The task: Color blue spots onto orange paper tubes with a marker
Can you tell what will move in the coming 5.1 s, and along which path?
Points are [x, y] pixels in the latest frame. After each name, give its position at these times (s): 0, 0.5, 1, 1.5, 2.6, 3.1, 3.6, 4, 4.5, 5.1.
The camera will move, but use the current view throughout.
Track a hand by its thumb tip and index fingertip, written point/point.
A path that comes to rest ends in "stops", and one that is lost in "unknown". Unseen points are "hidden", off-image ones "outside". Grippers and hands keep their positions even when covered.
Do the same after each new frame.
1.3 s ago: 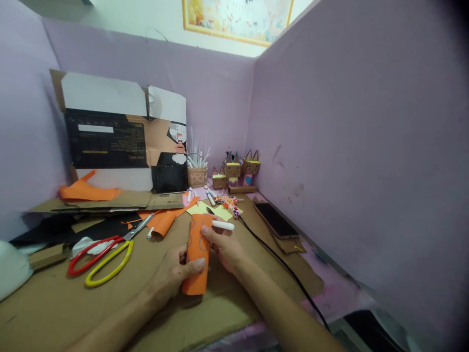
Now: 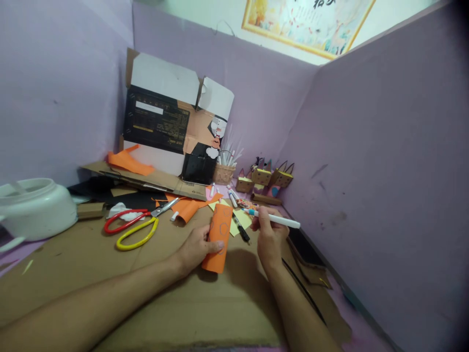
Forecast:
white marker with blue tip: [273, 218] [262, 223] [258, 223] stops
right hand: [261, 208]/[257, 216] [249, 213]/[245, 218] [243, 215]/[242, 217] [243, 215]/[241, 218] [242, 215]/[239, 221] [243, 215]/[240, 221] [243, 213]/[240, 217] [244, 214]/[240, 220] [245, 213]/[242, 216] [244, 213]/[241, 216]

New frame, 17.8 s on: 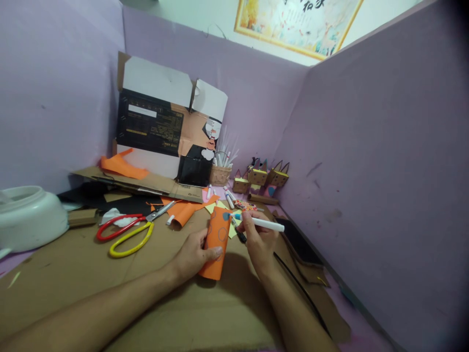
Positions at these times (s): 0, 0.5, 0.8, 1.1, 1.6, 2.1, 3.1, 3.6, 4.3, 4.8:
white marker with blue tip: [257, 222] [256, 223] [254, 224] [260, 224] [247, 227] stops
right hand: [244, 213]/[240, 217] [242, 213]/[238, 218] [240, 213]/[237, 219] [246, 214]/[241, 221] [233, 220]/[231, 226] [231, 222]/[229, 227] [230, 223]/[230, 232] [231, 219]/[229, 226] stops

